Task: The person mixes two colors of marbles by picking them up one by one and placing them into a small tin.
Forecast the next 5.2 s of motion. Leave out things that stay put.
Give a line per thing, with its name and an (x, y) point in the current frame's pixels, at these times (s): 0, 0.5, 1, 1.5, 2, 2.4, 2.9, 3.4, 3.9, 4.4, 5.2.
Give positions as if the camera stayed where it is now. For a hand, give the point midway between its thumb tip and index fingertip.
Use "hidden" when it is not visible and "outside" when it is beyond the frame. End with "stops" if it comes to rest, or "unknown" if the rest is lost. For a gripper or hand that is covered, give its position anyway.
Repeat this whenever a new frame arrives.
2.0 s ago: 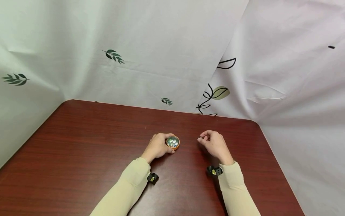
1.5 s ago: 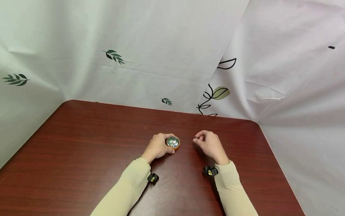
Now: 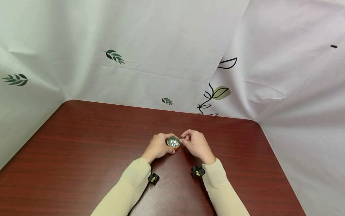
right hand: (179, 140) (176, 142) (174, 143) (175, 142) (176, 142) (178, 142) (181, 142) (185, 142) (188, 142) (192, 141) (197, 140)

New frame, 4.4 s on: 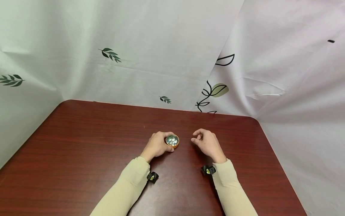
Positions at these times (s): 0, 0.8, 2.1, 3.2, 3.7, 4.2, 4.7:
right hand: (191, 139) (195, 138) (200, 140) stops

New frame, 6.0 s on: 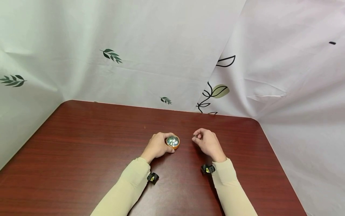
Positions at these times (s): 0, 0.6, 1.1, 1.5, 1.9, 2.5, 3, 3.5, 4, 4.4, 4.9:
small shiny silver piece: (194, 136) (190, 137) (185, 136) (183, 137) (180, 137) (177, 137) (176, 138) (176, 139) (176, 139) hidden hidden
right hand: (192, 139) (187, 139) (182, 139) (180, 139) (176, 140) (174, 140) (172, 141) (172, 142) (172, 141) (174, 141) (179, 138)

